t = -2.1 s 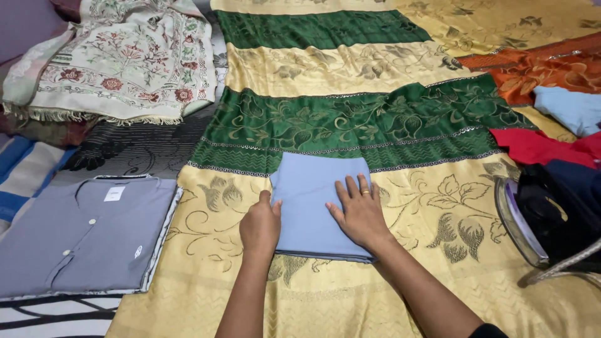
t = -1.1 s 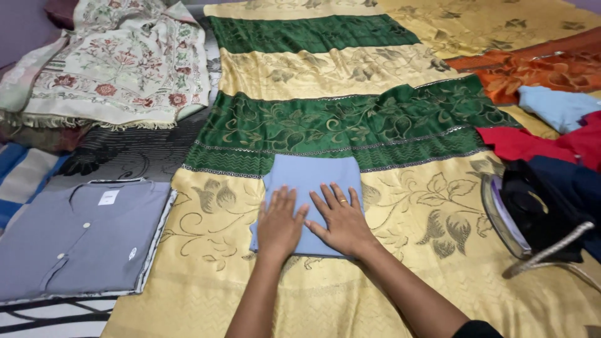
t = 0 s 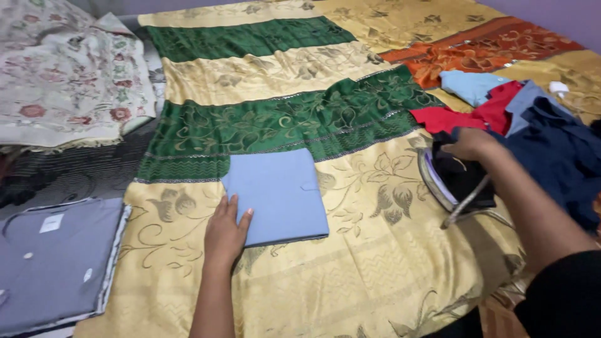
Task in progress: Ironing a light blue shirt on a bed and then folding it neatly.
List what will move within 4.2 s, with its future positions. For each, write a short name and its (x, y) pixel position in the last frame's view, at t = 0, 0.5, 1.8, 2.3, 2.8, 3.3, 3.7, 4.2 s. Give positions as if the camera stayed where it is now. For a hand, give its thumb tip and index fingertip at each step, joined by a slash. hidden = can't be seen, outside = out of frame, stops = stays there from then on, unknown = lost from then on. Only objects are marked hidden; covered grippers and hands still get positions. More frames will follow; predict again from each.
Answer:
black corded iron: (457, 173) (415, 177) (301, 173) (312, 188) (324, 215) (299, 185) (289, 171) (323, 178)
right hand: (443, 151)/(461, 141) (402, 152)/(411, 161) (289, 150)/(297, 158) (300, 164)/(310, 172) (312, 193)/(316, 193) (289, 164)/(295, 167) (278, 150)/(288, 158) (318, 165)/(313, 154)

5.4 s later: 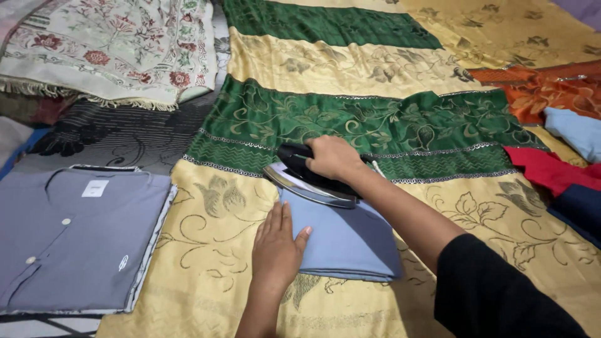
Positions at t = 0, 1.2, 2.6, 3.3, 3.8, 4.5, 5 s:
black corded iron: (315, 176) (418, 207) (389, 235) (341, 233) (336, 233) (379, 272) (316, 265)
left hand: (309, 228)/(283, 203) (308, 229)/(283, 204) (288, 246)/(265, 213) (261, 218)/(254, 201) (267, 222)/(255, 204) (271, 233)/(257, 210) (248, 214)/(248, 207)
right hand: (310, 163)/(309, 151) (420, 188)/(416, 177) (388, 219)/(380, 204) (337, 223)/(328, 205) (330, 215)/(325, 205) (380, 262)/(368, 244) (309, 251)/(306, 240)

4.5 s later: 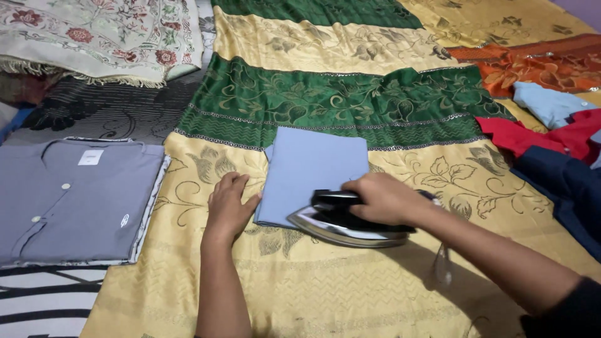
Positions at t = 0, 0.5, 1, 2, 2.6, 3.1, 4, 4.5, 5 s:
black corded iron: (355, 220) (301, 216) (378, 226) (310, 207) (353, 187) (297, 158) (352, 150) (315, 141) (325, 137)
left hand: (259, 195)/(247, 176) (238, 176)/(238, 172) (242, 179)/(241, 176) (236, 176)/(237, 175) (239, 178)/(240, 176) (267, 197)/(258, 183) stops
right hand: (355, 210)/(346, 198) (294, 203)/(291, 196) (377, 214)/(367, 200) (308, 194)/(305, 185) (354, 174)/(346, 160) (295, 145)/(291, 135) (353, 138)/(349, 125) (315, 129)/(311, 120) (325, 119)/(327, 117)

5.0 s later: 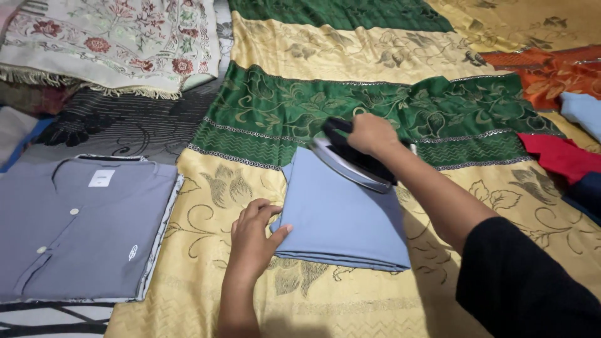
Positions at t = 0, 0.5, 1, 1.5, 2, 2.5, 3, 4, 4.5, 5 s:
light blue folded shirt: (342, 209) (342, 209) (342, 209) (344, 197) (379, 122) (359, 207) (357, 212) stops
black corded iron: (355, 157) (469, 193) (511, 208) (511, 208) (511, 208) (511, 208) (473, 198) (412, 225) (415, 219) (441, 280)
left hand: (289, 228)/(279, 210) (295, 229)/(285, 212) (310, 230)/(318, 208) (349, 223)/(341, 217) (321, 149)/(360, 138) (313, 214)/(313, 209) (300, 211)/(293, 203) (309, 220)/(299, 206) stops
right hand: (355, 136)/(356, 132) (471, 168)/(477, 166) (434, 191)/(453, 168) (375, 183)/(370, 186) (393, 149)/(385, 126) (386, 282)/(384, 250) (470, 168)/(485, 153) (411, 185)/(416, 186) (411, 178)/(415, 186) (421, 241)/(421, 235)

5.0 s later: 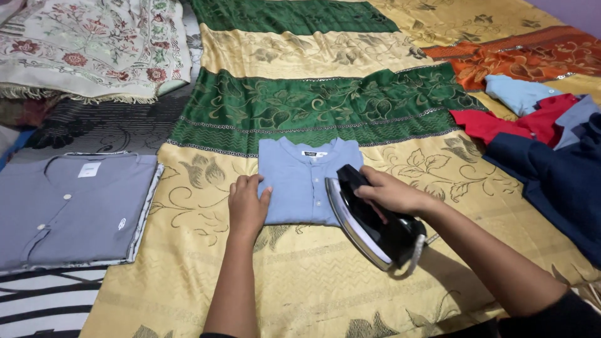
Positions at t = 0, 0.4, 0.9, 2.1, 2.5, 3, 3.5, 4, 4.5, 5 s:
black corded iron: (374, 221) (358, 203) (371, 222) (372, 234) (321, 229) (301, 209) (294, 193) (298, 210) (294, 207) (279, 171)
left hand: (270, 190)/(261, 178) (269, 189)/(260, 178) (271, 191)/(261, 178) (271, 190)/(262, 178) (268, 187)/(260, 178) (284, 171)/(279, 181) (292, 178)/(279, 160) (297, 200)/(291, 168) (290, 190)/(279, 159) (272, 148)/(262, 136)
right hand: (357, 192)/(359, 189) (341, 175)/(347, 171) (355, 192)/(361, 188) (355, 203)/(360, 199) (308, 197)/(312, 189) (306, 167)/(306, 172) (328, 185)/(336, 161) stops

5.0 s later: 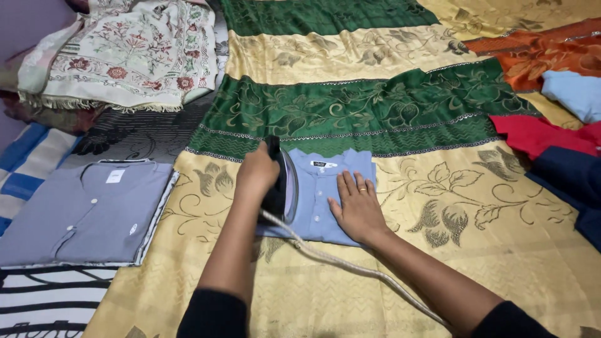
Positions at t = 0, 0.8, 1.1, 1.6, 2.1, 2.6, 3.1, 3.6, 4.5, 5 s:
black corded iron: (276, 184) (265, 235) (270, 229) (274, 229) (271, 213) (274, 190) (261, 253) (344, 226) (358, 206) (375, 171)
left hand: (272, 160)/(264, 147) (266, 220)/(257, 186) (276, 217)/(275, 182) (278, 218)/(278, 181) (271, 197)/(263, 170) (268, 166)/(262, 156) (265, 241)/(254, 202) (351, 199)/(331, 173) (266, 202)/(256, 192) (262, 197)/(254, 191)
right hand: (330, 200)/(342, 174) (328, 200)/(340, 175) (328, 201)/(339, 176) (328, 201)/(339, 176) (328, 202)/(339, 176) (329, 201)/(340, 175) (333, 191)/(340, 171) (382, 186)/(370, 181) (352, 179)/(374, 147) (369, 147)/(385, 117)

